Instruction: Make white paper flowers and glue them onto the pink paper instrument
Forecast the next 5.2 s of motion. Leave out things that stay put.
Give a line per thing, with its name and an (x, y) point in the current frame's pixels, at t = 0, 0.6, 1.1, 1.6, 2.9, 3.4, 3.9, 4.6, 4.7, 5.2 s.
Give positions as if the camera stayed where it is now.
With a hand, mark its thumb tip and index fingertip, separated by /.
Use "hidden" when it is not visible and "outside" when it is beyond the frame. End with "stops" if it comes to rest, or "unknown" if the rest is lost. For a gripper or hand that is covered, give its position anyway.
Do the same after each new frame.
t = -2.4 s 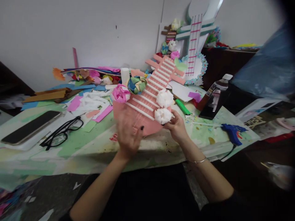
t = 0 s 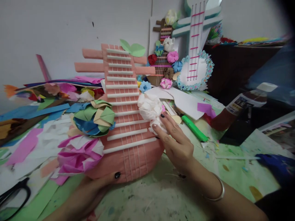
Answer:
pink paper instrument with flowers: (124, 117) (117, 117) (117, 116) (120, 116) hidden hidden (114, 115) (116, 115) (116, 115) (112, 113)
right hand: (165, 136)/(156, 127) (166, 133)/(159, 126) (169, 133)/(162, 129) (165, 131)/(155, 126) (179, 122)/(179, 126) (177, 125)/(178, 128) (184, 118)/(185, 124) (160, 132)/(160, 130) (161, 132)/(160, 132) (170, 125)/(171, 128)

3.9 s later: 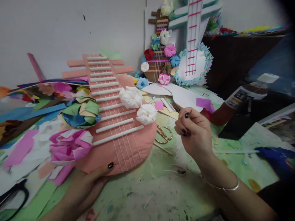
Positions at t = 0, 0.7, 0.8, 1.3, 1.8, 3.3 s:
pink paper instrument with flowers: (110, 114) (112, 113) (112, 113) (109, 111) (109, 111) (105, 107)
left hand: (114, 162)/(112, 149) (114, 165)/(115, 155) (115, 167)/(115, 155) (111, 165)/(108, 148) (113, 164)/(110, 147) (114, 164)/(109, 150)
right hand: (181, 114)/(182, 120) (158, 129)/(158, 127) (159, 129)/(158, 129) (168, 122)/(169, 124) (173, 118)/(171, 124) (173, 123)/(173, 122)

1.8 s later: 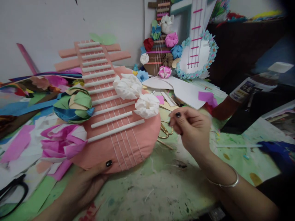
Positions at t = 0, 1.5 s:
pink paper instrument with flowers: (107, 106) (103, 101)

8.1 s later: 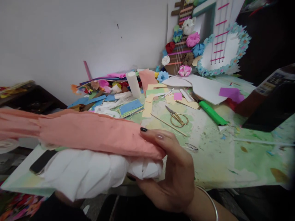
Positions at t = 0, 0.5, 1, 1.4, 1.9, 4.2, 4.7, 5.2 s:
pink paper instrument with flowers: (88, 138) (88, 136) (139, 96) (147, 124) stops
blue hot glue gun: hidden hidden outside outside hidden hidden hidden (231, 155)
right hand: (139, 171)/(154, 138) (141, 166)/(154, 134) (156, 128)/(179, 90) (168, 141)/(169, 123) (177, 132)/(175, 127) unknown

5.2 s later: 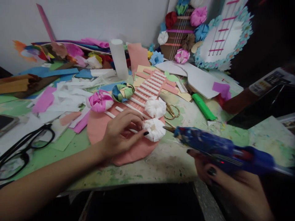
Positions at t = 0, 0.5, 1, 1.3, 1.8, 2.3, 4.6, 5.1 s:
blue hot glue gun: (221, 152) (196, 142) (195, 143) (197, 144) (196, 146) (200, 147) hidden hidden
left hand: (145, 130)/(143, 129) (141, 135)/(148, 134) (141, 133)/(147, 131) (141, 134)/(147, 131) (142, 133)/(145, 131) (141, 135)/(149, 131) (140, 132)/(144, 130) (142, 133)/(147, 132)
right hand: (201, 167)/(195, 155) (178, 152)/(179, 143) (179, 154)/(178, 147) (181, 156)/(180, 146) (182, 159)/(182, 147) (187, 160)/(186, 147) unknown

